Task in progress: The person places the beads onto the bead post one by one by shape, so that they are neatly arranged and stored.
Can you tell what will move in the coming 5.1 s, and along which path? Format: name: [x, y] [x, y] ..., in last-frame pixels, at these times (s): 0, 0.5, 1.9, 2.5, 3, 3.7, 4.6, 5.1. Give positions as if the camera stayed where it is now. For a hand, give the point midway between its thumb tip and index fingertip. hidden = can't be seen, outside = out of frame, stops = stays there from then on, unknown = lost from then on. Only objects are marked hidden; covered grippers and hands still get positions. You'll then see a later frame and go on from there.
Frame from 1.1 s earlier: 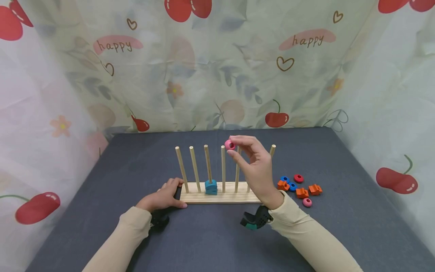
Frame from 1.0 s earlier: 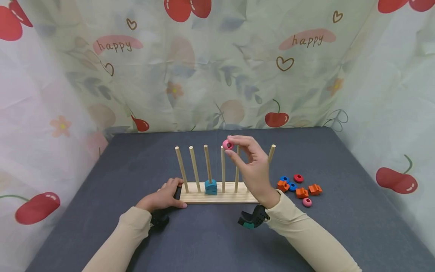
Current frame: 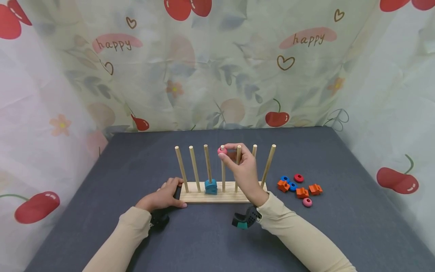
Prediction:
pink round bead: [222, 152] [223, 172] [223, 189] stops
pink round bead: [307, 202] [307, 202] [307, 202] [307, 202] [307, 202] [307, 202] [307, 199] [303, 174]
right hand: [222, 151] [222, 170] [222, 185] [231, 190] [259, 188] [302, 188] [302, 196] [296, 170]

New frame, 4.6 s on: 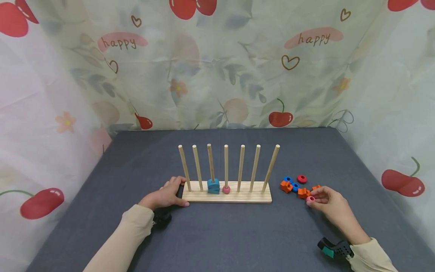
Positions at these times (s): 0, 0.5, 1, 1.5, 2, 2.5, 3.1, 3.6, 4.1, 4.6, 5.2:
pink round bead: [311, 200] [307, 174] [281, 145] [252, 130] [227, 144] [226, 147] [226, 157] [226, 176] [226, 185] stops
right hand: [305, 197] [299, 171] [280, 145] [252, 131] [226, 145] [225, 147] [226, 156] [226, 173] [226, 184] [226, 184] [244, 187]

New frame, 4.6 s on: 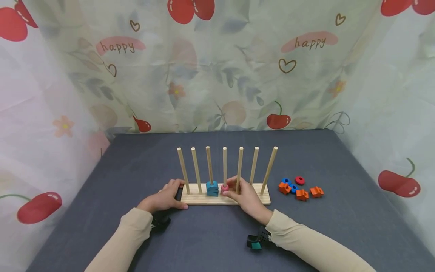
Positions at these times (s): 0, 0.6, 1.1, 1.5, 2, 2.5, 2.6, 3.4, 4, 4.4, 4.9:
red round bead: [300, 181] [300, 181] [300, 181] [300, 181] [300, 180] [300, 178] [299, 176] [292, 138] [265, 136] [247, 144] [241, 148]
right hand: [225, 186] [242, 189] [276, 177] [292, 164] [295, 176] [295, 178] [294, 175] [288, 139] [264, 138] [246, 146] [240, 149]

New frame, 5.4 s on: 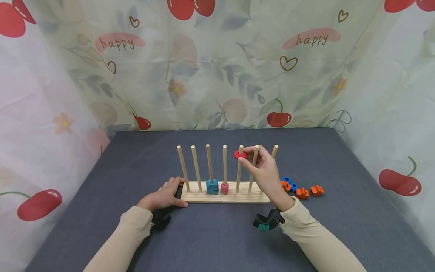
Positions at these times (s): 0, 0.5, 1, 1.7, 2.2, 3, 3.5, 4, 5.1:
red round bead: [241, 155] [239, 176] [237, 186] [237, 189] stops
blue round bead: [287, 180] [287, 180] [287, 180] [287, 180] [287, 180] [287, 180] [287, 180] [287, 180] [291, 166]
right hand: [241, 155] [238, 174] [237, 184] [238, 185] [238, 185] [253, 184] [290, 159] [285, 170] [286, 165]

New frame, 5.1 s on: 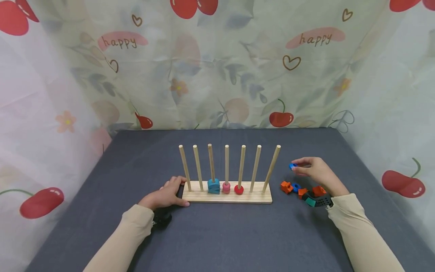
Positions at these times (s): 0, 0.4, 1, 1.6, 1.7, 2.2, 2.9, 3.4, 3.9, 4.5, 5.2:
blue round bead: [293, 166] [294, 146] [275, 134] [249, 144] [246, 145] [243, 148] [241, 167] [239, 183] [239, 186] stops
right hand: [288, 165] [290, 145] [274, 135] [247, 146] [245, 147] [242, 148] [242, 163] [239, 179] [239, 183] [243, 185] [272, 192]

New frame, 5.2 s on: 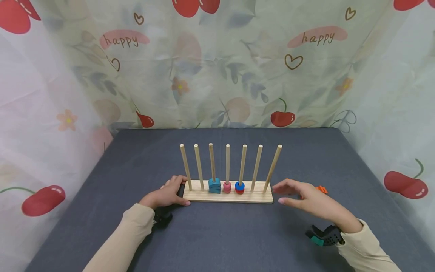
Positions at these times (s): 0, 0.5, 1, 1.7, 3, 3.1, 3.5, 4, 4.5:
blue round bead: [297, 187] [297, 187] [298, 187] [296, 161] [252, 142] [249, 144] [245, 146] [245, 148] [243, 158]
right hand: [273, 192] [287, 178] [289, 184] [288, 161] [247, 144] [245, 144] [240, 146] [244, 146] [241, 157]

